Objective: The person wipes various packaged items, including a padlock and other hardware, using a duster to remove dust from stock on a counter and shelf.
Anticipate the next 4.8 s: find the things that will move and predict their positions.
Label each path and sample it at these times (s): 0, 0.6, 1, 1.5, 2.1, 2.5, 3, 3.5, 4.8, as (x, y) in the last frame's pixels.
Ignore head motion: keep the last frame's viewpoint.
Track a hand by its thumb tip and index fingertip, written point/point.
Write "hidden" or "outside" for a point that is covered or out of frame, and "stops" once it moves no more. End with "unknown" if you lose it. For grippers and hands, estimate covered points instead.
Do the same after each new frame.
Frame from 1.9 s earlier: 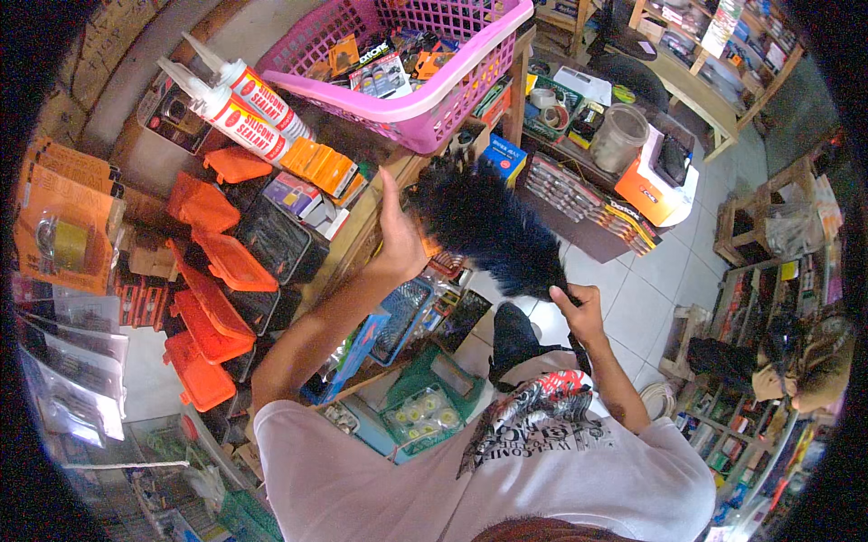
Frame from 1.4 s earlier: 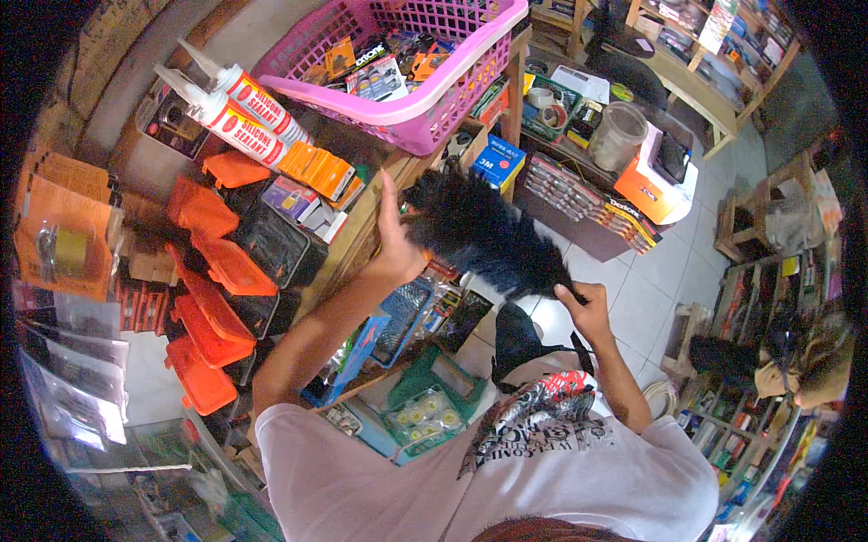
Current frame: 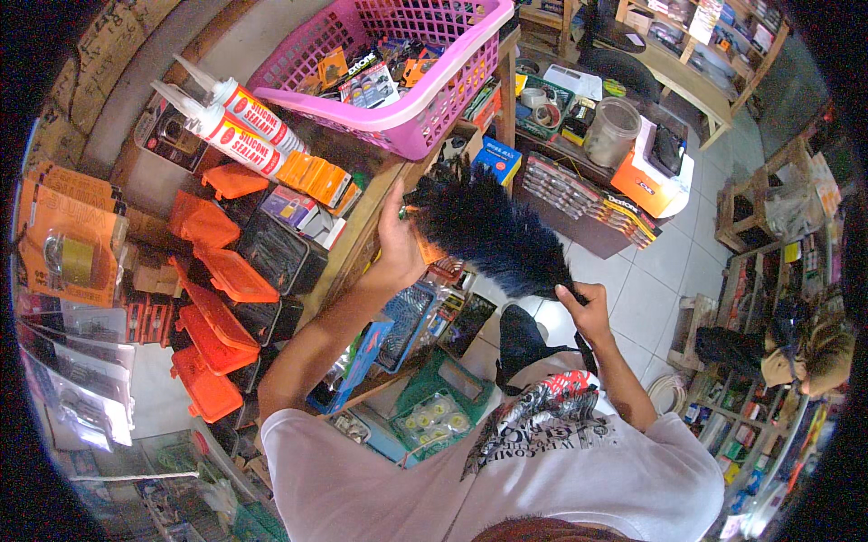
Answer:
black feather duster: (496, 234) (486, 237) (492, 243) (496, 234) (505, 248) (516, 259) (505, 281) (481, 268) (476, 237)
small orange padlock package: (423, 233) (426, 237) (428, 239) (430, 242) (427, 223) (425, 216) (426, 216) (424, 205) hidden
left hand: (397, 182)/(452, 180) (398, 186)/(447, 178) (424, 209)/(450, 180) (403, 182)/(454, 184) (400, 179)/(458, 183) (390, 181)/(449, 180) (385, 184)/(452, 184) (386, 180)/(451, 179) (391, 175)/(449, 160)
right hand: (558, 290)/(565, 305) (552, 291)/(559, 302) (559, 290)/(571, 306) (560, 291)/(566, 301) (568, 298)/(573, 310) (574, 315)/(583, 335) (555, 340)/(562, 355) (542, 325)/(549, 342) (528, 302)/(536, 326)

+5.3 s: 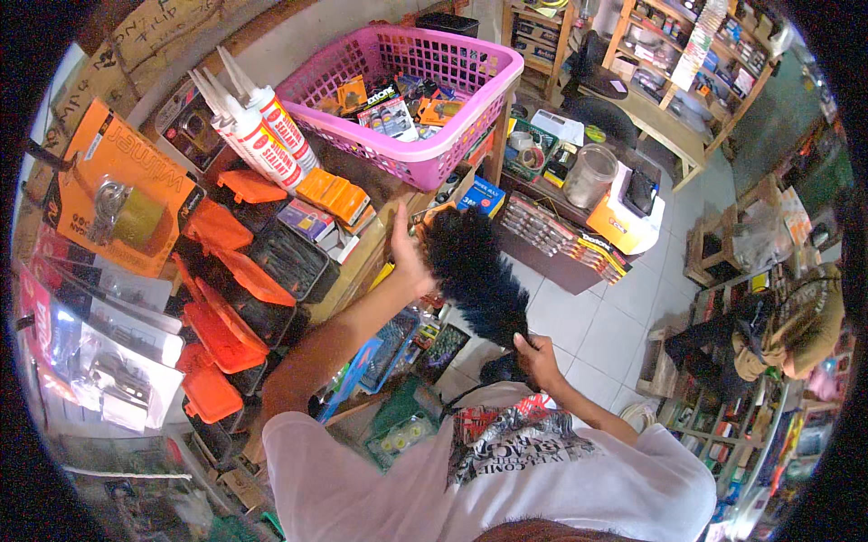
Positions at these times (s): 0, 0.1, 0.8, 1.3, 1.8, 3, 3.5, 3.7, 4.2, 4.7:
black feather duster: (477, 278) (476, 267) (487, 285) (485, 270) (478, 271) (479, 294) (502, 293) (495, 282) (492, 279) (482, 277)
small orange padlock package: (430, 233) (426, 240) (435, 226) hidden hidden (437, 230) (439, 234) (439, 235) (441, 254) (440, 245)
left hand: (400, 201)/(462, 203) (400, 199)/(461, 203) (400, 196)/(467, 203) (406, 198)/(463, 202) (413, 202)/(467, 205) (402, 198)/(464, 214) (406, 199)/(464, 211) (413, 201)/(466, 210) (433, 209)/(473, 215) (427, 200)/(473, 218)
right hand: (514, 335)/(522, 356) (516, 329)/(522, 352) (521, 339)/(525, 358) (524, 330)/(527, 350) (526, 327)/(534, 348) (528, 343)/(536, 357) (539, 342)/(541, 354) (531, 334)/(535, 351) (528, 333)/(534, 353) (524, 334)/(525, 352)

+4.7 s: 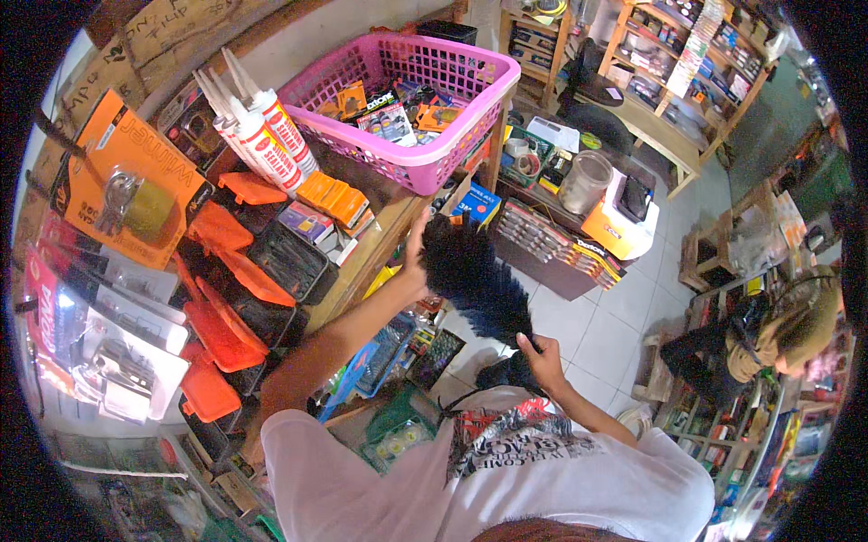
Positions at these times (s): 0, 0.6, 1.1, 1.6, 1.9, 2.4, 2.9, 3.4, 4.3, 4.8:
black feather duster: (479, 282) (471, 307) (493, 306) (496, 299) (486, 288) (499, 294) (484, 279) (485, 284) (473, 283) (469, 279)
left hand: (426, 204)/(472, 222) (412, 201)/(464, 225) (403, 202)/(459, 218) (402, 206)/(454, 217) (406, 201)/(459, 213) (401, 201)/(458, 211) (420, 205)/(467, 216) stops
right hand: (520, 338)/(521, 356) (517, 353)/(523, 368) (533, 351)/(539, 370) (530, 351)/(530, 367) (520, 339)/(522, 357) (529, 346)/(535, 367) (520, 338)/(525, 359) (523, 338)/(529, 361) (520, 340)/(524, 359) (522, 336)/(523, 355)

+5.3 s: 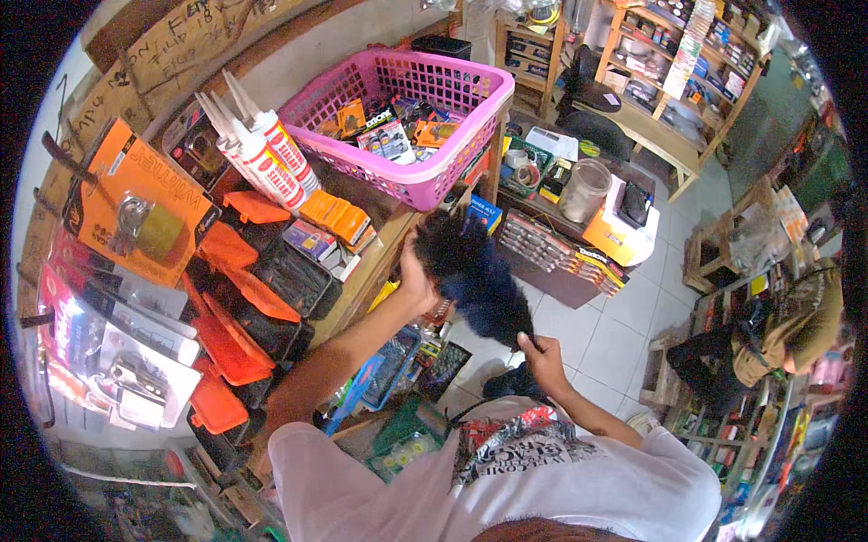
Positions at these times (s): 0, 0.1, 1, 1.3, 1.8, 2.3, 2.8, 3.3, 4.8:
black feather duster: (477, 280) (477, 277) (469, 296) (465, 304) (469, 304) (494, 305) (487, 293) (460, 295) (473, 287)
small orange padlock package: hidden (429, 265) (426, 249) (435, 250) (436, 248) (433, 257) (433, 260) hidden (427, 269)
left hand: (414, 226)/(460, 222) (416, 226)/(462, 223) (403, 224)/(457, 222) (414, 227)/(468, 239) (404, 224)/(463, 236) (400, 225)/(456, 231) (412, 226)/(461, 229) (439, 234)/(476, 237) (409, 226)/(461, 225)
right hand: (518, 339)/(520, 358) (516, 336)/(515, 356) (504, 351)/(506, 369) (508, 357)/(514, 374) (512, 352)/(515, 367) (527, 354)/(524, 372) (522, 347)/(523, 368) (513, 347)/(513, 365) (518, 344)/(523, 372)

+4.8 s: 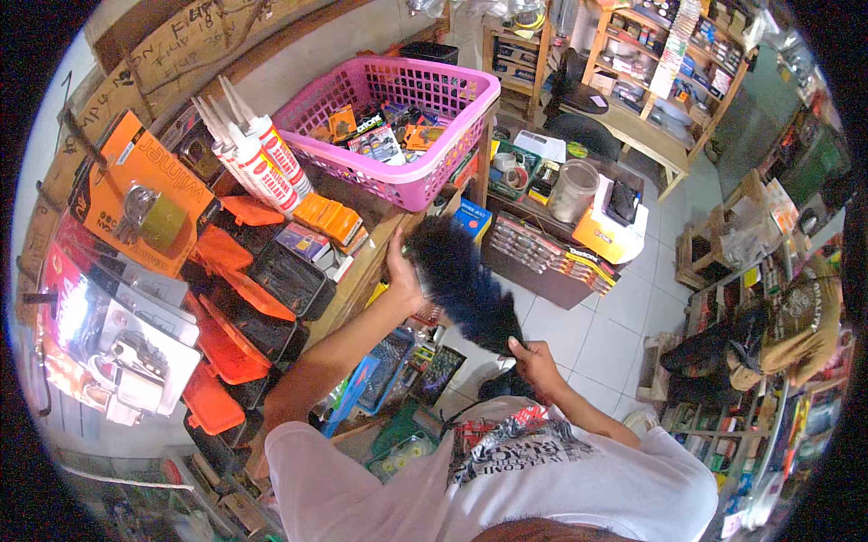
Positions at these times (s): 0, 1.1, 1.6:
black feather duster: (464, 286) (472, 284) (456, 304)
small orange padlock package: (418, 268) (423, 267) (424, 248)

